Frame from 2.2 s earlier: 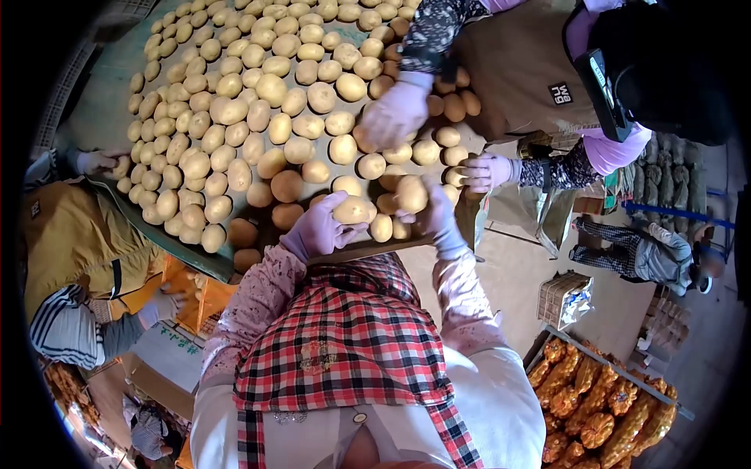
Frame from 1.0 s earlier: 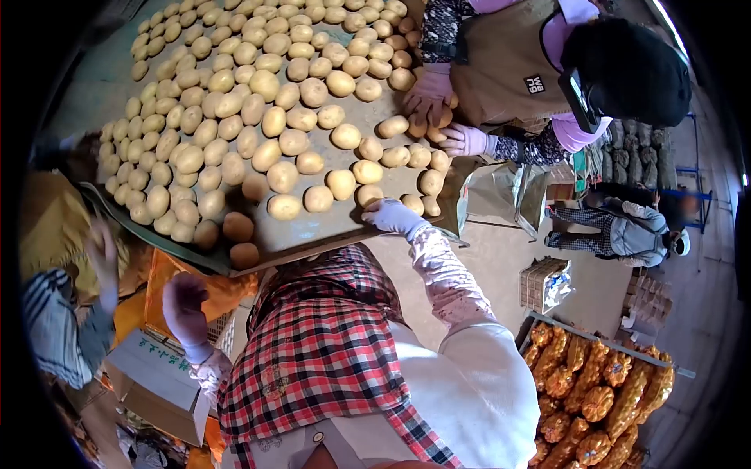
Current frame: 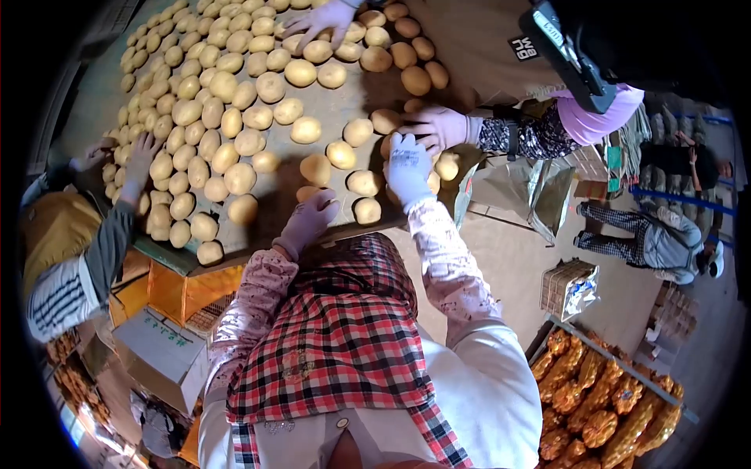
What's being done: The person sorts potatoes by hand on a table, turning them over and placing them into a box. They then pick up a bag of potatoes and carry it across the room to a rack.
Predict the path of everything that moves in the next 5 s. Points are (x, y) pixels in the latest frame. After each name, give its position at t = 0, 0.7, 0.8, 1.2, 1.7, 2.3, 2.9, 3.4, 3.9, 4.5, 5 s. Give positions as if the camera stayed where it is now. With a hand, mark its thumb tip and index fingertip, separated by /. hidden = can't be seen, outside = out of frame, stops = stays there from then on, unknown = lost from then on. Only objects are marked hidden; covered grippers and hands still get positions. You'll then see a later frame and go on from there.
yellow potato: (388, 148) (363, 177) (365, 180) (355, 191) (383, 192) hidden hidden hidden hidden hidden hidden
oval yellow potato: hidden hidden hidden hidden (334, 158) (331, 159) (358, 170) hidden hidden hidden hidden
round yellow potato: hidden hidden hidden hidden hidden hidden hidden hidden hidden (329, 87) (322, 155)
left hand: (337, 206)/(335, 202) (347, 158)/(367, 154) (348, 162)/(365, 157) (338, 171)/(354, 172) (289, 192)/(293, 183) (327, 220)/(317, 198) (333, 181)/(319, 157) (286, 182)/(280, 161) (292, 208)/(289, 193) (250, 199)/(268, 199) (257, 200)/(277, 198)
right hand: (396, 152)/(399, 141) (365, 190)/(373, 160) (369, 188)/(371, 165) (353, 196)/(360, 174) (393, 174)/(396, 164) (339, 167)/(337, 151) (373, 181)/(354, 152) (302, 166)/(293, 140) (346, 111)/(355, 89) (304, 105)/(340, 75) (346, 135)/(311, 136)

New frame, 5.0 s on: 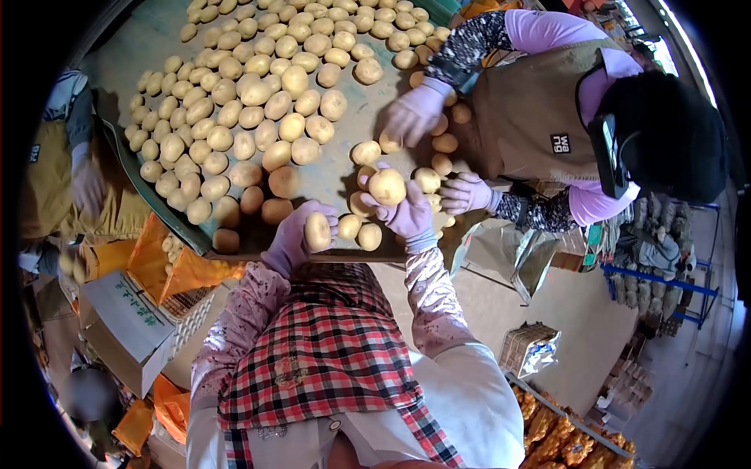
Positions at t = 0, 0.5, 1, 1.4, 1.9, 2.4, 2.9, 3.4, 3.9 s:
oval yellow potato: (317, 231) (270, 236) (274, 223) (256, 236) (210, 302) (142, 341) (130, 297) (186, 231) (171, 260)
yellow potato: hidden hidden (340, 233) (316, 224) (185, 280) (108, 342) hidden hidden hidden
left hand: (314, 206)/(330, 210) (276, 216)/(280, 217) (281, 207)/(278, 192) (254, 213)/(265, 209) (184, 267)/(224, 274) (120, 339)/(120, 317) (126, 308)/(121, 276) (199, 251)/(179, 208) (147, 253)/(162, 237)
right hand: (414, 177)/(380, 166) (377, 188)/(385, 183) (349, 166)/(349, 152) (310, 211)/(310, 203) (201, 236)/(202, 232) (133, 268)/(131, 259) (241, 219)/(238, 197) (257, 197)/(256, 180) (226, 212)/(212, 196)

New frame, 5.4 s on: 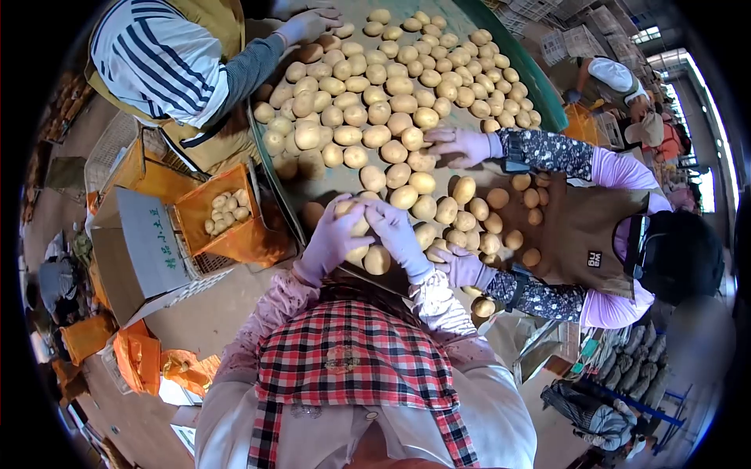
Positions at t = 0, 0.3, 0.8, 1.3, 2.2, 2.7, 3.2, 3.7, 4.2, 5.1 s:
oval yellow potato: (351, 216) (334, 248) (331, 265) (337, 279) (228, 265) hidden hidden hidden hidden hidden
yellow potato: hidden hidden (390, 199) (394, 197) (209, 231) hidden hidden hidden hidden hidden
yellow potato: hidden hidden hidden (374, 176) (360, 226) (319, 223) (330, 255) (290, 236) (337, 245) (373, 240)
left hand: (358, 217)/(357, 199) (338, 242)/(340, 225) (326, 235)/(338, 225) (339, 255)/(350, 243) (192, 247)/(211, 226) (183, 241)/(186, 222) (331, 237)/(342, 225) (295, 232)/(296, 210) (340, 232)/(347, 219) (376, 238)/(384, 218)
right hand: (366, 210)/(360, 209) (331, 163)/(325, 145) (391, 182)/(383, 176) (378, 185)/(372, 161) (370, 201)/(347, 204) (327, 209)/(312, 199) (349, 196)/(352, 212) (381, 233)/(384, 225) (371, 219)/(373, 204) (475, 166)/(453, 163)

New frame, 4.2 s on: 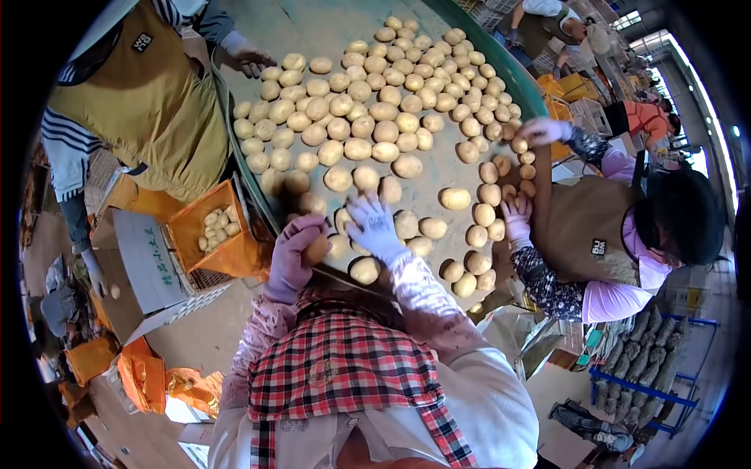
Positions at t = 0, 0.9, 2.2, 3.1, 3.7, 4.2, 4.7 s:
yellow potato: (315, 249) (349, 242) (302, 260) (125, 290) hidden hidden hidden
yellow potato: hidden (414, 175) (305, 228) (110, 287) hidden hidden hidden
yellow potato: hidden (438, 172) (325, 230) (118, 273) hidden hidden hidden
left hand: (316, 236)/(322, 223) (353, 240)/(359, 220) (286, 225)/(323, 225) (107, 299)/(112, 275) (299, 180)/(297, 167) (342, 189)/(327, 171) (351, 217)/(346, 198)
right hand: (352, 223)/(353, 209) (450, 161)/(426, 159) (352, 219)/(334, 214) (305, 209)/(300, 207) (356, 235)/(368, 204) (364, 217)/(363, 201) (393, 208)/(387, 190)

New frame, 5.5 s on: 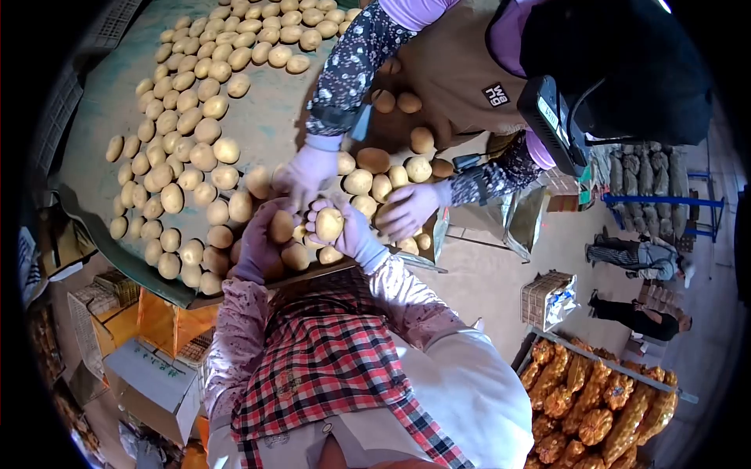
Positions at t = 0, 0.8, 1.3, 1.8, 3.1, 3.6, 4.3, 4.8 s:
yellow potato: (282, 226) (358, 321) (396, 333) (425, 341) (413, 330) (427, 325) (435, 322) (437, 321)
yellow potato: (330, 224) (405, 313) (423, 338) (417, 322) (399, 314) (415, 310) (424, 306) (427, 304)
blemished potato: hidden hidden hidden hidden hidden (436, 214) (455, 215) (458, 215)
left hand: (272, 209)/(283, 200) (375, 317)/(371, 304) (394, 310)/(414, 299) (402, 321)/(420, 310) (383, 312)/(405, 302) (400, 306)/(422, 299) (410, 302)/(431, 297) (412, 301)/(433, 296)
right hand: (337, 192)/(314, 206) (410, 293)/(399, 292) (429, 320)/(425, 311) (404, 229)/(407, 210) (446, 227)/(448, 216) (441, 218)/(438, 202) (460, 217)/(450, 215) (472, 210)/(451, 216)

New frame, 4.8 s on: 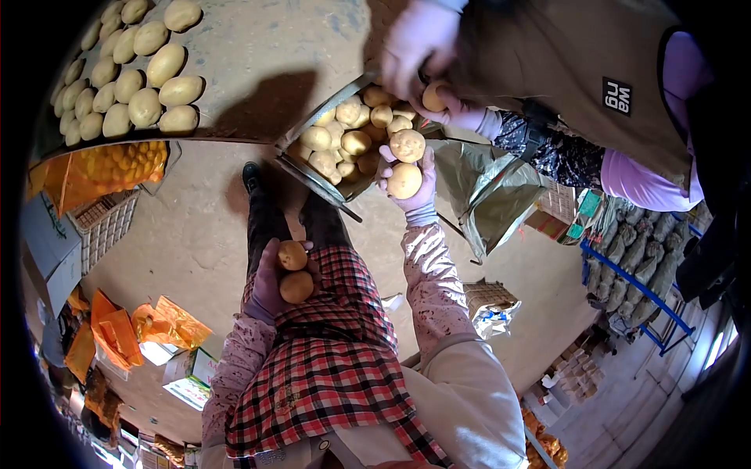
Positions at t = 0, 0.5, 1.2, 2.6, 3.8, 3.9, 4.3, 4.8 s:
yellow potato: (296, 286) (280, 301) (172, 266) hidden hidden hidden hidden hidden
yellow potato: (292, 254) (268, 267) (168, 225) hidden hidden hidden hidden hidden
blemished potato: (407, 145) (435, 158) (467, 120) hidden hidden hidden hidden hidden
round yellow potato: (404, 181) (430, 196) (409, 204) hidden hidden hidden hidden hidden
gray-green sack of potatoes: (352, 141) (352, 141) (352, 141) (352, 141) (359, 134) (357, 134) (352, 140) (335, 149)
left hand: (270, 239)/(308, 246) (242, 254)/(288, 253) (147, 218)/(178, 200) (107, 227)/(111, 214) (328, 182)/(324, 194) (326, 181)/(322, 191) (332, 186)/(332, 191) (307, 190)/(306, 183)
right hand: (433, 149)/(397, 142) (461, 165)/(422, 160) (442, 178)/(411, 149) (35, 250)/(38, 253) (382, 183)/(379, 175) (372, 187)/(369, 178) (358, 181)/(365, 171) (278, 24)/outside

